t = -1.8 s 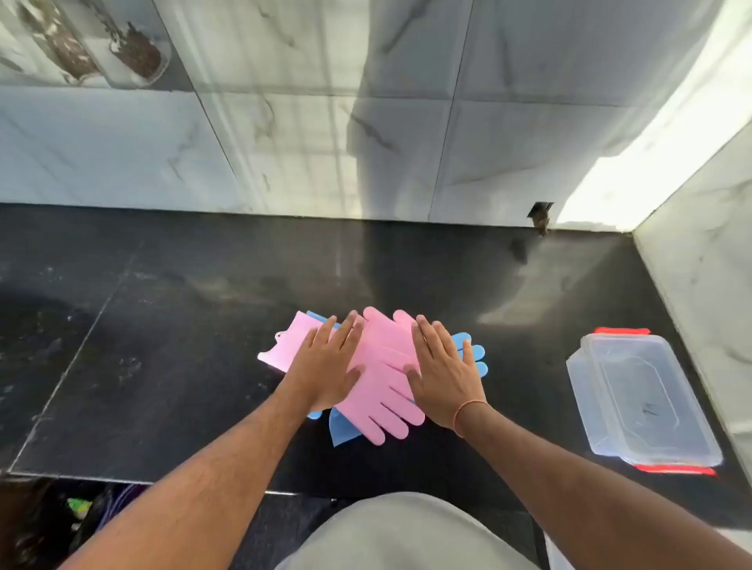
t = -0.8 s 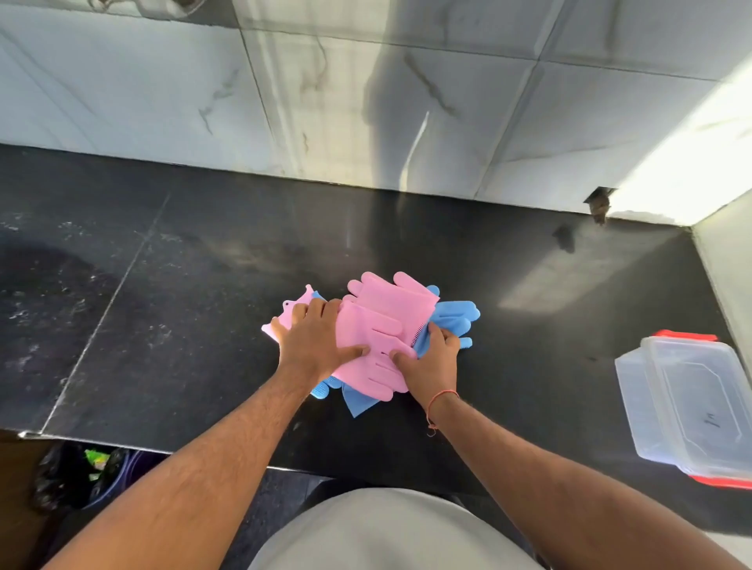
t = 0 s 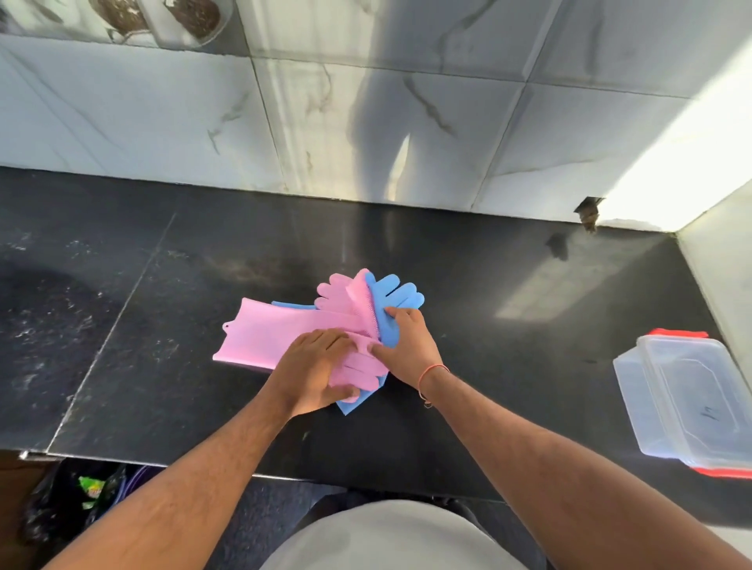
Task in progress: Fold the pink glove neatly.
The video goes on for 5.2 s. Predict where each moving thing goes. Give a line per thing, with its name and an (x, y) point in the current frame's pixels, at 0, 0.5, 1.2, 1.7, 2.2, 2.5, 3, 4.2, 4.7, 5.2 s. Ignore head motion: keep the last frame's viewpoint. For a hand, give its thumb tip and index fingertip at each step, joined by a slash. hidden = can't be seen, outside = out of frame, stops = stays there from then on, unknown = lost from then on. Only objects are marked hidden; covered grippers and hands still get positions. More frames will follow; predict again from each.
pink rubber glove: (301, 334) (364, 326) (523, 358) (489, 397) (480, 404) (479, 404) (481, 419) stops
pink rubber glove: (350, 297) (381, 291) (369, 311) (369, 311) (369, 311) (369, 311) (369, 311) (306, 311) (317, 316) (345, 266)
blue rubber glove: (390, 311) (395, 371) (395, 371) (395, 371) (395, 371) (436, 310) (353, 305) (333, 316) (344, 312) (350, 355)
left hand: (361, 392)/(356, 354) (368, 292)/(366, 312) (481, 259)/(517, 279) (480, 320)/(471, 306) (471, 333)/(463, 307) (444, 318)/(436, 298) (388, 317)/(395, 291) (291, 313)/(289, 313) (318, 295)/(304, 303) (349, 235)/(332, 247)
right hand: (367, 341)/(388, 308) (422, 348)/(429, 324) (540, 361)/(537, 350) (519, 440)/(521, 406) (510, 447)/(521, 432) (501, 445)/(516, 433) (486, 406)/(500, 398) (320, 332)/(322, 306) (332, 337)/(333, 310) (317, 298)/(356, 259)

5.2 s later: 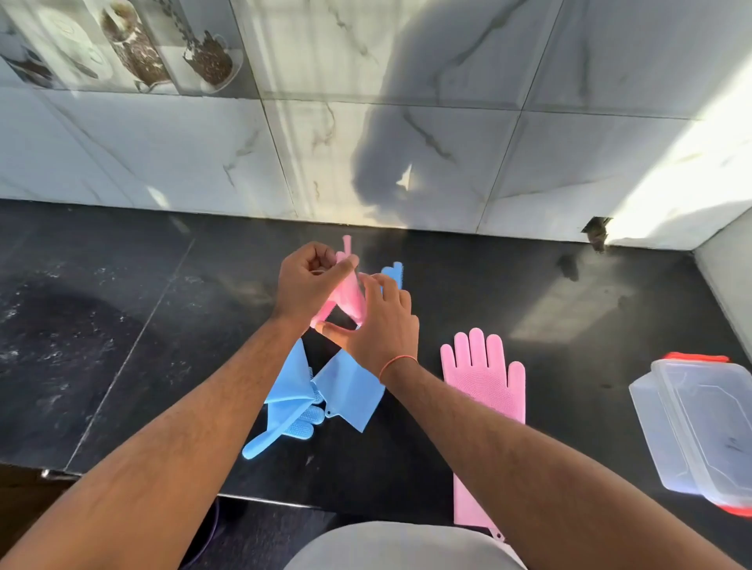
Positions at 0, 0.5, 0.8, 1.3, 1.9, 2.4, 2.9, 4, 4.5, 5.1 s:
pink rubber glove: (347, 291) (413, 274) (492, 305) (580, 375) (639, 374) (610, 411) (594, 445) (588, 450) (595, 434) (494, 419)
blue rubber glove: (354, 378) (385, 355) stops
left hand: (351, 262)/(335, 273) (383, 257)/(380, 262) (451, 298)/(447, 301) (551, 344)/(553, 336) (611, 283)/(621, 289) (582, 315)/(597, 330) (586, 384)/(592, 342) (627, 394)/(588, 383) (588, 366)/(576, 374) (446, 362)/(436, 347)
right hand: (320, 323)/(359, 284) (420, 259)/(417, 275) (517, 276)/(496, 293) (607, 345)/(567, 360) (699, 402)/(643, 384) (616, 473)/(618, 449) (600, 503)/(602, 498) (626, 512)/(636, 525) (610, 505)/(623, 516) (493, 503)/(498, 497)

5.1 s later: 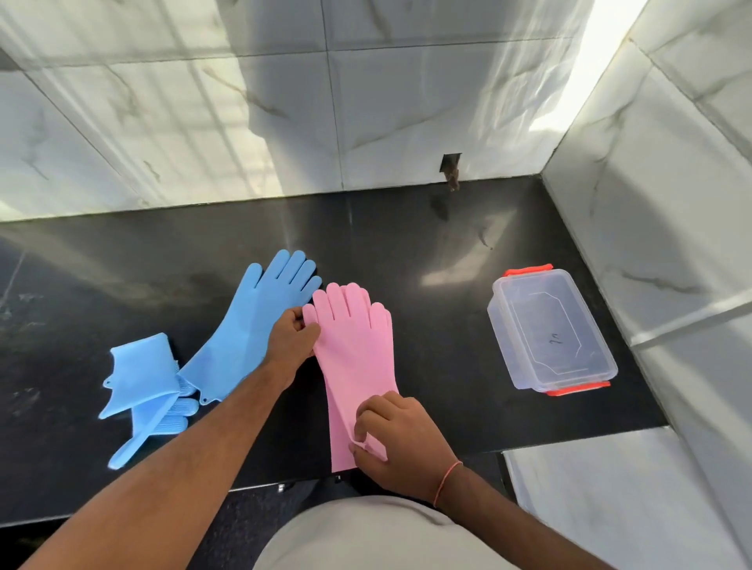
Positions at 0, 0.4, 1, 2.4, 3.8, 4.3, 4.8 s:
pink rubber glove: (336, 405) (336, 405) (336, 405) (362, 388) (366, 361) stops
left hand: (318, 323)/(309, 310) (326, 324)/(317, 311) (324, 362)/(312, 342) (338, 368)/(320, 340) (350, 414)/(341, 416) (363, 414)/(348, 425) (349, 422)/(341, 429)
right hand: (349, 444)/(358, 437) (338, 455)/(344, 447) (391, 406)/(398, 409) (395, 323)/(400, 320) (401, 378)/(408, 380) (402, 409)/(416, 421) (399, 418)/(412, 426)

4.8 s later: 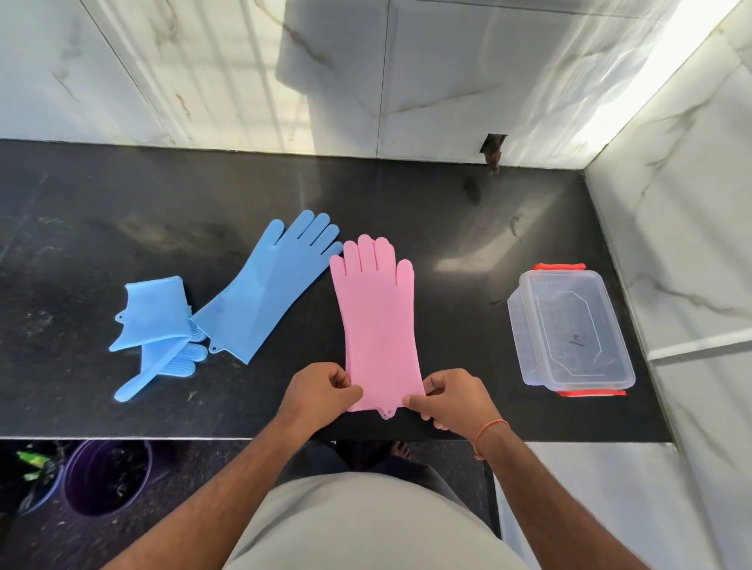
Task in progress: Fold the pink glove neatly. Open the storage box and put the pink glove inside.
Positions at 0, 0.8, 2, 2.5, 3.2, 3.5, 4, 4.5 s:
pink rubber glove: (380, 331) (378, 333) (376, 360) (369, 348) (375, 351) (381, 354) (391, 371) (391, 371)
pink rubber glove: (380, 327) (378, 328) (376, 355) (369, 343) (375, 347) (381, 350) (394, 370) (394, 370)
left hand: (355, 391)/(346, 397) (346, 389)/(352, 360) (341, 357)/(336, 361) (346, 332)/(325, 329) (367, 350)/(342, 337) (384, 326)/(337, 287) (525, 276)/(523, 240) (533, 276)/(504, 289)
right hand: (405, 394)/(416, 404) (422, 379)/(415, 368) (413, 352)/(411, 350) (397, 324)/(403, 321) (392, 357)/(406, 348) (411, 356)/(443, 342) (563, 396)/(561, 409) (604, 370)/(591, 381)

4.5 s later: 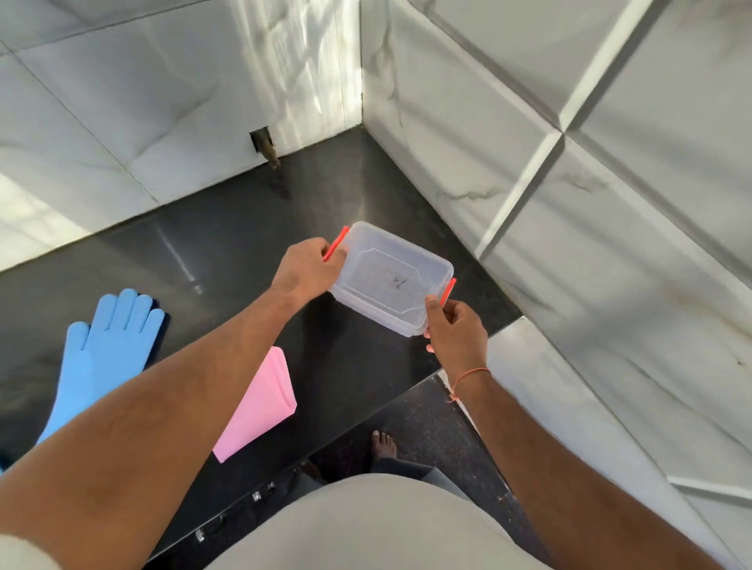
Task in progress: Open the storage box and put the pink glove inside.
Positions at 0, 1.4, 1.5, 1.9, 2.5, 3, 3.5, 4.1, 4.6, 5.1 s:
pink rubber glove: (259, 402) (259, 402) (259, 402) (259, 402) (259, 402) (259, 402) (259, 402) (259, 402) (259, 402) (240, 399)
pink rubber glove: (261, 397) (261, 397) (261, 397) (261, 397) (261, 397) (261, 397) (261, 397) (261, 397) (261, 397) (240, 394)
clear plastic box with red latches: (389, 282) (330, 310) (330, 310) (331, 314) (331, 319) (348, 327) (355, 332) stops
clear plastic lid: (394, 275) (328, 304) (328, 304) (329, 310) (330, 314) (341, 262) (423, 276) (426, 284) stops
left hand: (340, 245)/(324, 269) (301, 348)/(241, 288) (317, 365)/(242, 285) (319, 369)/(256, 292) (321, 369)/(297, 313) (310, 360)/(278, 304) (296, 338)/(269, 301) (246, 333)/(249, 303) (240, 339)/(224, 319) (243, 354)/(215, 330)
right hand: (431, 294)/(431, 308) (346, 284)/(353, 235) (335, 335)/(311, 252) (355, 358)/(292, 293) (346, 361)/(293, 300) (334, 251)/(336, 253) (437, 263)/(428, 257) (458, 265)/(453, 252) (443, 347)/(445, 334) (303, 409)/(311, 410)

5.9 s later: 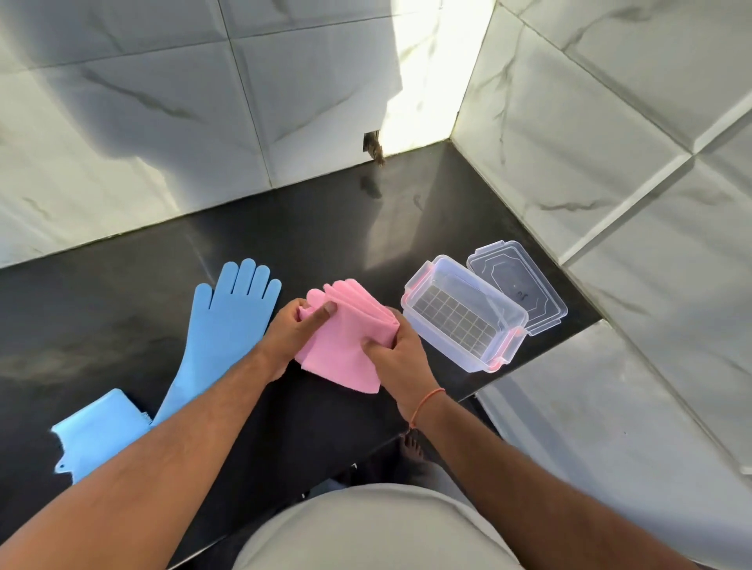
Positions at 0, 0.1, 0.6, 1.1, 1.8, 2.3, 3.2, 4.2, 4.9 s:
pink rubber glove: (345, 342) (356, 331) (462, 293) (491, 300) (478, 313) (488, 305) (482, 311) (510, 289) (510, 289)
pink rubber glove: (348, 336) (358, 325) (466, 288) (496, 296) (482, 309) (491, 302) (483, 308) (511, 285) (511, 285)
clear plastic box with red latches: (463, 315) (463, 315) (463, 315) (463, 315) (453, 330) (470, 316) (470, 311) (467, 305) (487, 291)
left hand: (338, 300)/(323, 309) (339, 303)/(341, 296) (431, 275)/(415, 262) (458, 278)/(436, 263) (453, 311)/(445, 250) (466, 290)/(466, 240) (450, 323)/(465, 292) (432, 320)/(401, 307) (448, 266)/(421, 254)
right hand: (364, 337)/(368, 310) (369, 328)/(363, 297) (465, 303)/(471, 278) (479, 314)/(505, 297) (477, 325)/(488, 312) (501, 301)/(510, 279) (469, 338)/(466, 294) (501, 282)/(499, 261) (518, 289)/(527, 268)

